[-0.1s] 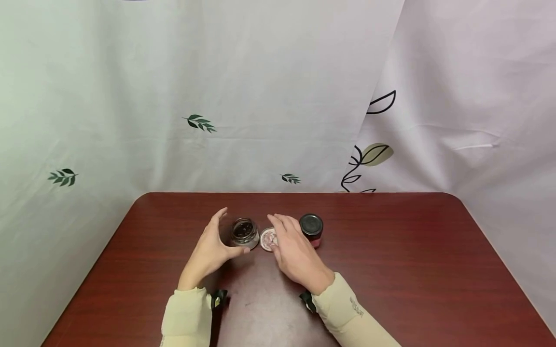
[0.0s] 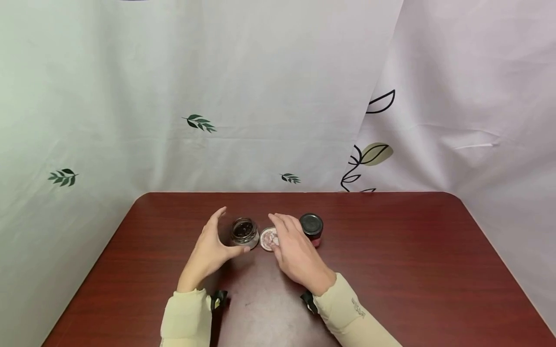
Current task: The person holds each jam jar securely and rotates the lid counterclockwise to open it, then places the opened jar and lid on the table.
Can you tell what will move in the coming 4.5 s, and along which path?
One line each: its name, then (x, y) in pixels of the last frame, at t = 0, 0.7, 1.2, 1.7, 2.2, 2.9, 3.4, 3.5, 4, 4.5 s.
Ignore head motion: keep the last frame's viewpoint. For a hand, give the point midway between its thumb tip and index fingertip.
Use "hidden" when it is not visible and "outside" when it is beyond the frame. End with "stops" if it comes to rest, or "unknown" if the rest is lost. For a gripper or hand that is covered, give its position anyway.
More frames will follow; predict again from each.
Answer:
left hand: (231, 229) (238, 224) (249, 221) (259, 222) (267, 222) (280, 226) (290, 229) (291, 229) (297, 231) (301, 232)
right hand: (267, 231) (286, 224) (294, 219) (298, 218) (300, 218) stops

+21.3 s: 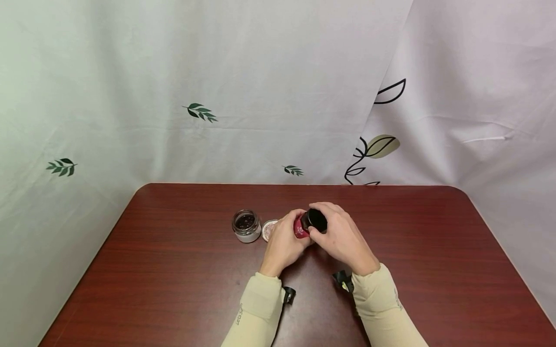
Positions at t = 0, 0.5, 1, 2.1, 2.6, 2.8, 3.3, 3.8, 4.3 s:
black jar lid with white inside: (316, 221) (316, 220) (317, 220) (324, 218) (328, 218) (332, 219) (333, 219) (335, 221) (335, 224)
right hand: (308, 218) (308, 218) (308, 217) (314, 215) (320, 217) (323, 217) (327, 218) (328, 221) (329, 223)

